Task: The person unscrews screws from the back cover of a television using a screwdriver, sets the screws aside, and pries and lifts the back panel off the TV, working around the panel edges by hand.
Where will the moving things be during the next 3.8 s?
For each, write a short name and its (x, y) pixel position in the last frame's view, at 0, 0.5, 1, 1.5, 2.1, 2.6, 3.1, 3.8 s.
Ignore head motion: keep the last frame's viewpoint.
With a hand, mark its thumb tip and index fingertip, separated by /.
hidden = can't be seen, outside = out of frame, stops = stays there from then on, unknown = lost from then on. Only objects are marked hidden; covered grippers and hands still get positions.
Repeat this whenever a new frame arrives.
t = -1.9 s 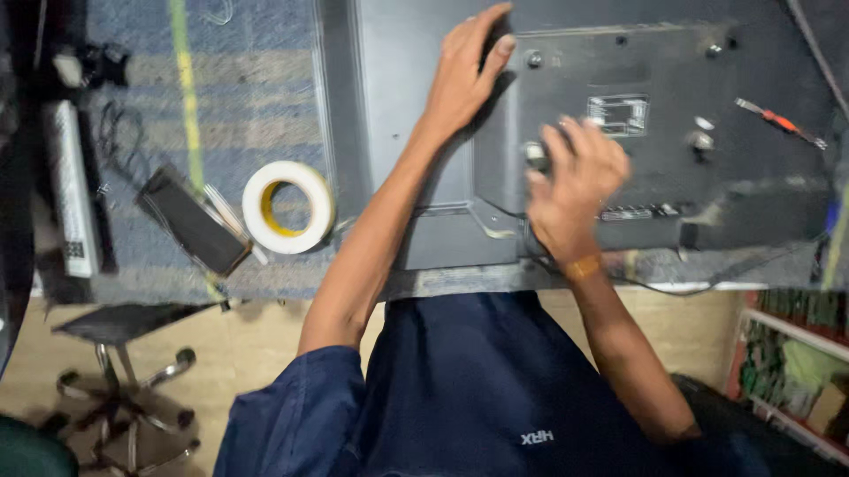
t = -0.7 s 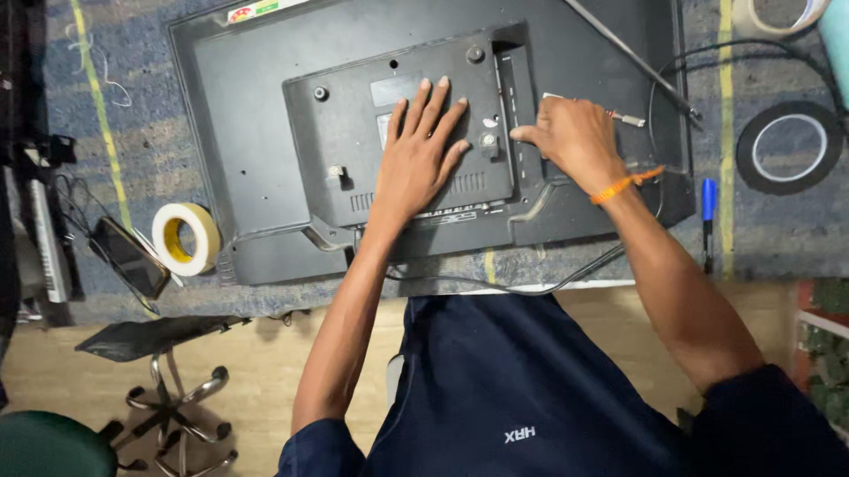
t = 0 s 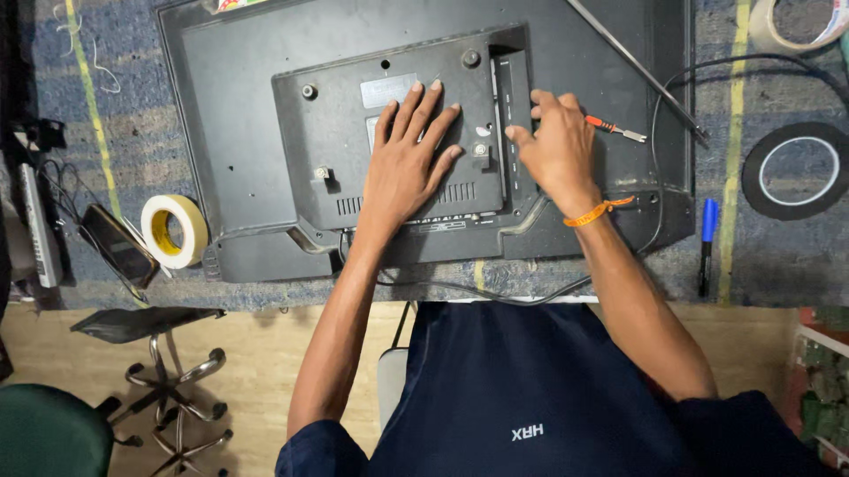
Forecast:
left hand: (458, 149)/(454, 106) (457, 150)/(456, 107) (457, 151)/(458, 108) (458, 149)/(461, 106) (456, 149)/(459, 108) (522, 76)/(522, 21) (516, 88)/(518, 49) (525, 91)/(528, 51)
right hand: (512, 133)/(536, 97) (529, 117)/(524, 117) (535, 104)/(531, 110) (514, 117)/(519, 119) (518, 131)/(516, 124) (514, 129)/(542, 116) (514, 138)/(545, 129) (518, 149)/(556, 145)

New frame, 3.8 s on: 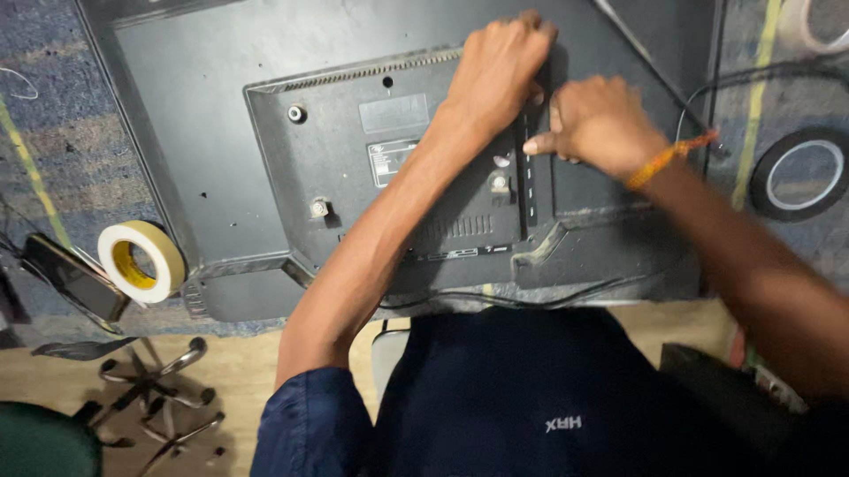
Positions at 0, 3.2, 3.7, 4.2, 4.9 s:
right hand: (525, 151)/(564, 147) (548, 137)/(537, 108) unknown

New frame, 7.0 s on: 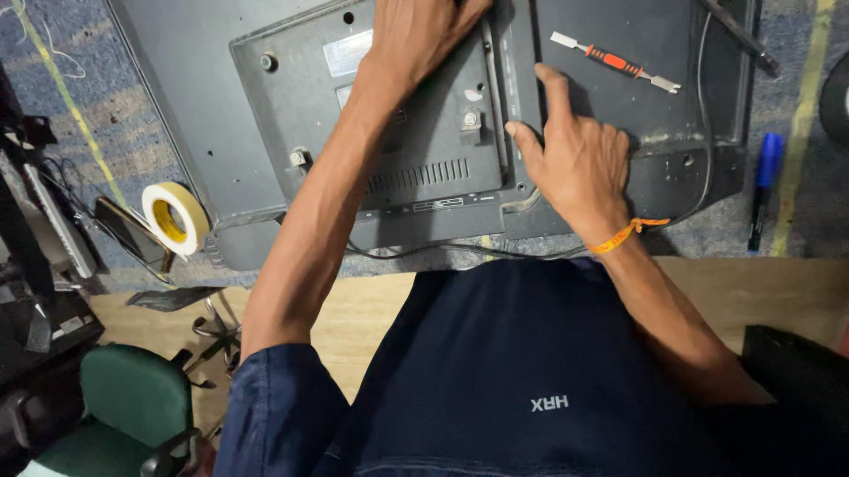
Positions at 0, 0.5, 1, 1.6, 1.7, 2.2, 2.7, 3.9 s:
right hand: (509, 127)/(546, 67) (512, 185)/(531, 78) (541, 152)/(551, 85) (547, 111)/(563, 64) (539, 117)/(551, 71) (542, 145)/(543, 91) (563, 119)/(589, 109) (536, 111)/(547, 78)

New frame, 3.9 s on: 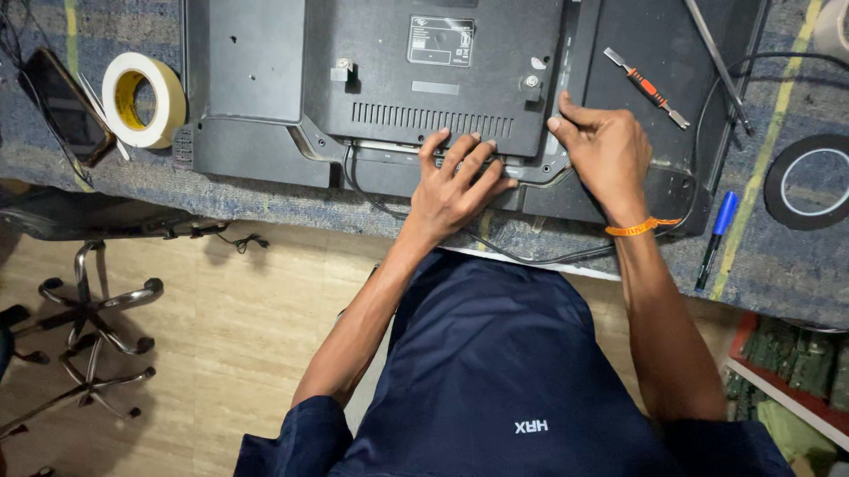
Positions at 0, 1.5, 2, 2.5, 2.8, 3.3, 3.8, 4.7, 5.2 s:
right hand: (550, 124)/(565, 101) (586, 75)/(616, 61) (582, 36)/(596, 57) (595, 73)/(574, 59) (580, 47)/(599, 65) (579, 59)/(602, 78) (560, 83)/(594, 104) (552, 94)/(595, 116) (552, 101)/(595, 104)

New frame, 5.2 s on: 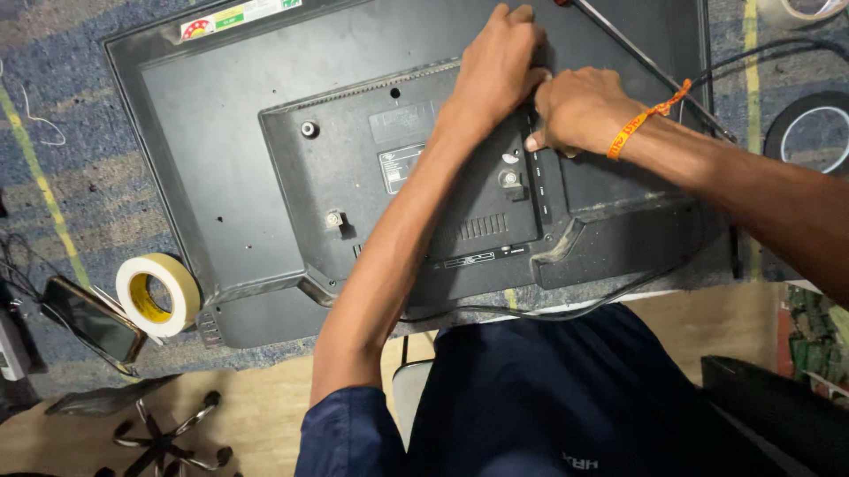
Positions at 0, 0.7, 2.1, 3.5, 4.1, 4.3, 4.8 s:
orange-handled metal pry tool: (617, 127) (617, 127) (617, 127) (617, 127) (617, 127) (603, 122) (592, 129)
left hand: (538, 73)/(534, 47) (515, 126)/(528, 64) (463, 103)/(430, 50) (348, 243)/(318, 223) (530, 103)/(547, 58) (497, 76)/(500, 31) (473, 69)/(488, 43)
right hand: (531, 153)/(572, 143) (520, 150)/(557, 154) (536, 178)/(561, 161) (538, 169)/(553, 140) (576, 154)/(587, 131) (585, 126)/(605, 108) (575, 130)/(588, 109)

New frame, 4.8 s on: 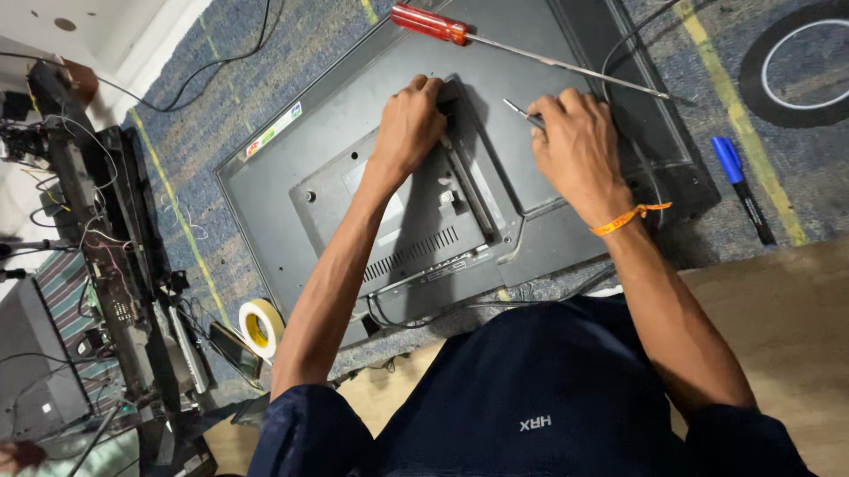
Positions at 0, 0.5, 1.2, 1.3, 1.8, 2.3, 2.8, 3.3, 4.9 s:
orange-handled metal pry tool: (547, 129) (557, 89) (558, 93) (557, 107) stops
left hand: (433, 112)/(439, 88) (446, 75)/(432, 46) (416, 61)/(418, 44) (352, 118)/(350, 102) (320, 230)/(317, 218) (338, 215)/(325, 204) (324, 214)/(323, 204) (352, 255)/(330, 245) unknown
right hand: (535, 134)/(537, 112) (553, 100)/(558, 89) (533, 98)/(548, 67) (495, 94)/(492, 65) (477, 57)/(476, 10) (457, 55)/(448, 23) (458, 75)/(442, 71) (477, 80)/(451, 65) unknown

